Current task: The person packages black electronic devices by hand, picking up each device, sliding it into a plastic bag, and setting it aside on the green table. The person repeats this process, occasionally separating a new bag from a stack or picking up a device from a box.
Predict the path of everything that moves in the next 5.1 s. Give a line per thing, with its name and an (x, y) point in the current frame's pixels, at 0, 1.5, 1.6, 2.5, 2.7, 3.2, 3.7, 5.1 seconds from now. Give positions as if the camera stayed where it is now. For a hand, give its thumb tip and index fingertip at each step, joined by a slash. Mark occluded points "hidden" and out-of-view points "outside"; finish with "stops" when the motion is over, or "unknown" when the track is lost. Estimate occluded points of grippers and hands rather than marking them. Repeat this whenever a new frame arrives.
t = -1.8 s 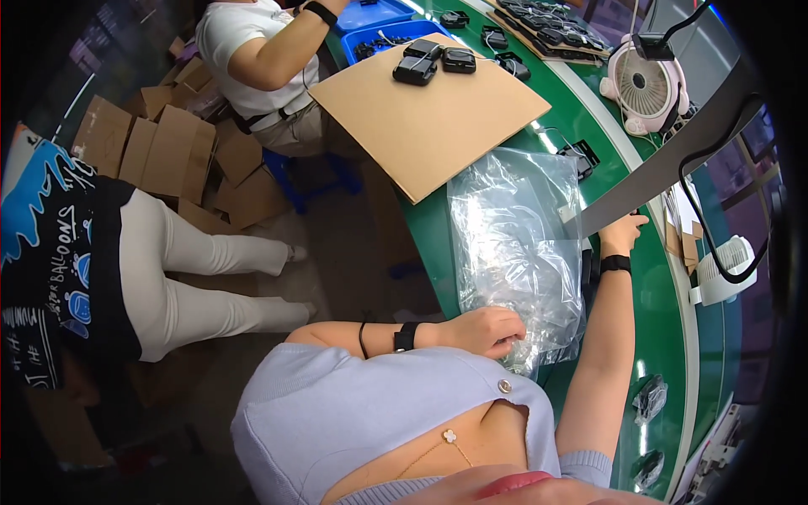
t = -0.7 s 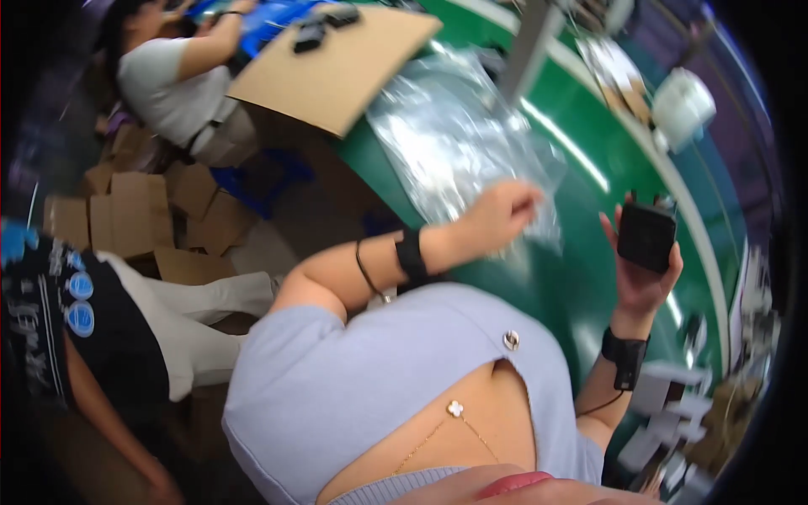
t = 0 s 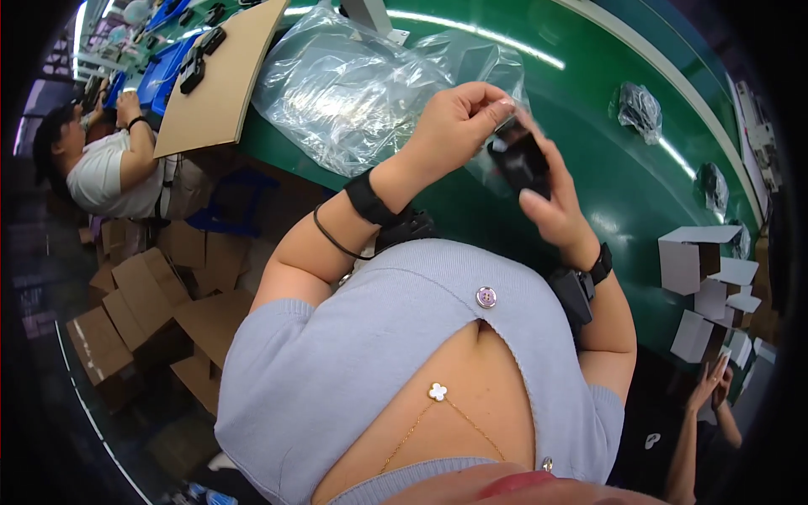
black electronic device: (520, 157) (544, 112) (546, 111) (518, 91) (520, 110) (499, 171) (521, 149) (577, 54)
clear plastic bag: (480, 82) (556, 136) (556, 135) (545, 132) (551, 146) (541, 177) (526, 147) (579, 55)
large clear plastic bag: (338, 95) (338, 95) (338, 95) (338, 95) (338, 95) (338, 95) (338, 95) (156, 172)
left hand: (505, 107)/(509, 110) (493, 110)/(487, 108) (489, 109)/(483, 107) (459, 126)/(468, 101) (466, 129)/(468, 118) (492, 157)/(485, 145) (491, 137)/(489, 118) (84, 260)/(87, 257)
right hand: (522, 193)/(520, 124) (529, 134)/(553, 93) (528, 135)/(551, 94) (580, 202)/(580, 183) (616, 226)/(625, 215) (600, 190)/(597, 185) (571, 135)/(574, 127) (450, 105)/(452, 99)

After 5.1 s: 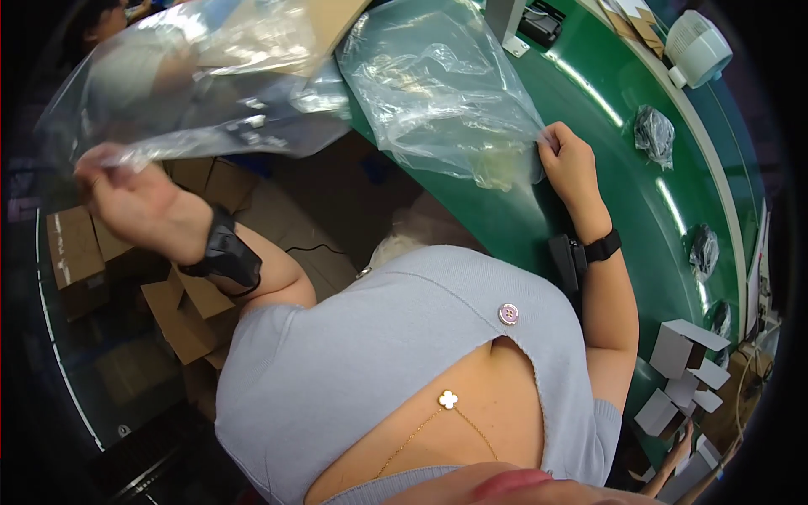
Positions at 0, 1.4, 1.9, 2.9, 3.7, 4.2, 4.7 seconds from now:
black electronic device: (540, 23) (540, 23) (540, 23) (602, 158) (603, 159) (588, 195) (576, 205)
clear plastic bag: (442, 101) (480, 69) (458, 55) (491, 69) (472, 97) (506, 39) (553, 112)
left hand: (85, 171)/(90, 167) (502, 122)/(492, 111) (420, 71)/(417, 64) (500, 101)/(496, 84) (466, 106)/(463, 103) (514, 36)/(507, 32) (544, 154)/(559, 133)
right hand: (543, 136)/(545, 130) (524, 119)/(529, 127) (548, 66)/(564, 63) (608, 158)/(613, 140) (644, 141)/(648, 132) (585, 189)/(608, 171) (572, 214)/(613, 198)

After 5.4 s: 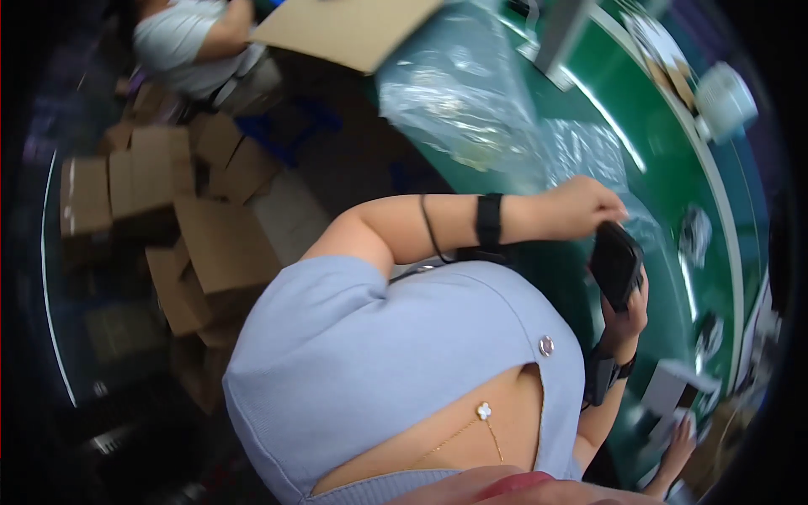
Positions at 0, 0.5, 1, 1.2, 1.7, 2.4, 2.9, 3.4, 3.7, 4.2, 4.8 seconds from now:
black electronic device: (616, 263) (653, 258) (607, 201) (608, 186) (610, 207) (644, 227) (649, 244) (632, 220) (632, 220) (633, 223) (614, 264)
clear plastic bag: (593, 170) (603, 197) (592, 179) (603, 187) (599, 221) (640, 272) (660, 271) (655, 270) (658, 272) (653, 263) (628, 270)
left hand: (616, 216)/(618, 216) (641, 266)/(641, 265) (638, 232)/(643, 210) (621, 286)/(629, 277) (635, 280)/(642, 271) (613, 234)/(638, 216) (584, 213)/(588, 212) (586, 228)/(593, 226) (588, 229)/(593, 225) (599, 248)/(606, 241) (613, 271)/(622, 228)
right hand: (640, 299)/(625, 246) (665, 248)/(648, 230) (630, 213)/(643, 192) (616, 201)/(638, 183) (615, 227)/(638, 195) (629, 217)/(648, 197) (625, 245)/(663, 229) (639, 261)/(657, 234) (664, 316)/(659, 294) (654, 314)/(667, 302) (658, 261)/(661, 263)

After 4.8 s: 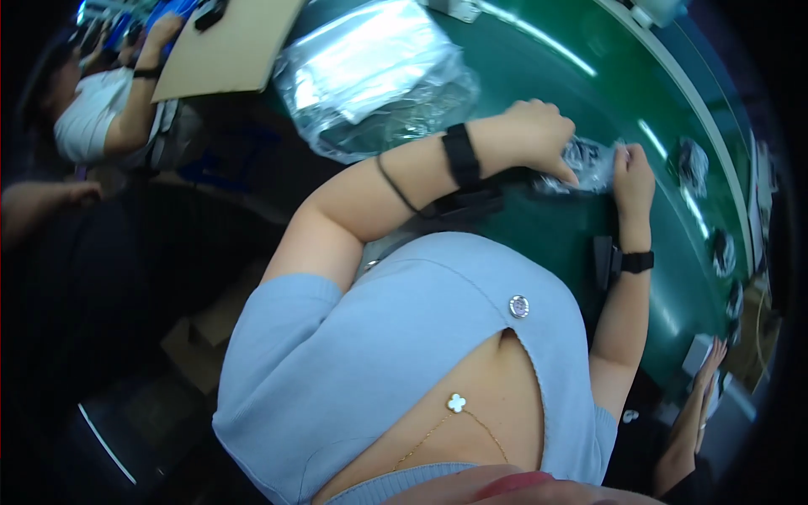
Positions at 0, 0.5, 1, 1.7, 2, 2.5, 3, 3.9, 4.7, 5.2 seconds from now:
black electronic device: (571, 167) (590, 113) (622, 56) hidden hidden hidden (671, 118) stops
clear plastic bag: (583, 167) (588, 116) (620, 55) hidden hidden hidden (672, 118) stops
stack of clear plastic bags: (366, 57) (366, 57) (362, 59) (368, 57) (367, 39) (367, 8) (437, 94) (436, 93) (425, 91) (432, 82)
left hand: (570, 173)/(563, 127) (588, 131)/(560, 106) (288, 117)/(288, 110) (328, 111)/(328, 102) (326, 96)/(316, 88) (299, 26)/(322, 22) (384, 92)/(375, 102) (473, 129)/(447, 100) (467, 120)/(457, 67) (445, 108)/(416, 48)
right hand: (619, 147)/(623, 149) (608, 145)/(584, 121) (619, 50)/(623, 48) (377, 40)/(355, 30) outside outside (575, 97)/(558, 101) (528, 123)/(536, 120) (528, 111)/(539, 116) (555, 105)/(568, 95)

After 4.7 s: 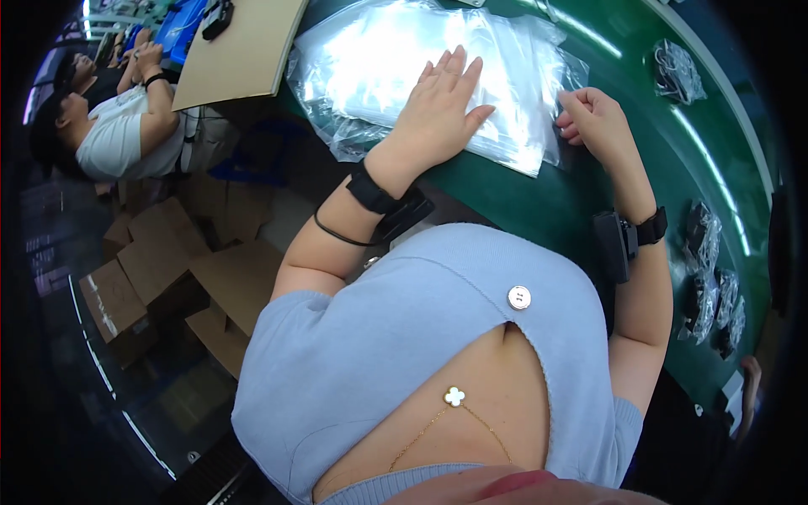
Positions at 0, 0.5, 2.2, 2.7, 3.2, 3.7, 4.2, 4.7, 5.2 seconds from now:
black electronic device: outside outside outside outside outside (618, 102) (551, 118) (577, 82) (596, 78)
clear plastic bag: hidden hidden (483, 74) (480, 74) (480, 74) (487, 67) (499, 59) (554, 70) (618, 88)
left hand: (488, 110)/(473, 55) (463, 100)/(427, 38) (515, 96)/(503, 96) (515, 89)/(518, 84) (516, 80)/(520, 72) (559, 105)/(552, 88) (546, 66)/(548, 69) (603, 140)/(608, 130) (643, 184)/(656, 176)
right hand: (552, 98)/(565, 103) (580, 91)/(593, 80) (596, 18)/(588, 6) outside outside (680, 106)/(592, 45) (544, 138)/(554, 79) (614, 86)/(581, 75) (627, 91)/(612, 69)

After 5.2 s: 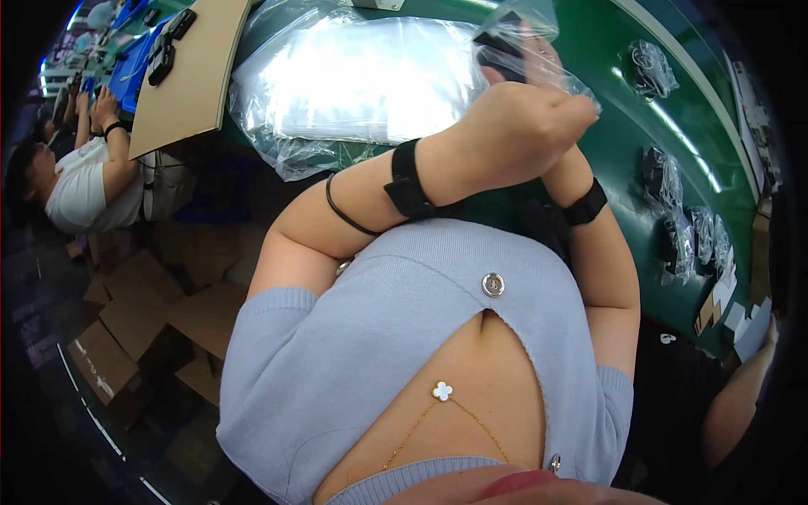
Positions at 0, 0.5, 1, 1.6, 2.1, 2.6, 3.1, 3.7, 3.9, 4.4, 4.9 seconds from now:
black electronic device: (505, 48) (567, 81) (575, 102) (569, 107) (566, 141) (553, 124) (605, 43) (609, 29) (609, 29) (609, 29) hidden
clear plastic bag: (528, 50) (580, 128) (586, 123) (591, 144) (591, 156) (553, 123) (606, 42) (609, 29) (609, 29) (609, 29) hidden
black electronic device: outside outside outside outside outside outside outside outside outside outside (587, 22)
left hand: (573, 132)/(583, 120) (548, 65)/(522, 25) (512, 94)/(510, 76) (515, 125)/(525, 108) (545, 132)/(542, 114) (525, 116)/(528, 102) (511, 105)/(500, 54) (496, 124)/(494, 76) (497, 123)/(495, 77) (495, 104)/(480, 82) (485, 88)/(475, 84)
right hand: (538, 51)/(523, 36) (541, 96)/(576, 57) (598, 133)/(610, 99) (628, 211)/(645, 198) (638, 189)/(633, 190) (587, 127)/(590, 120) (606, 42)/(596, 48) outside outside outside (612, 20)/(581, 0)

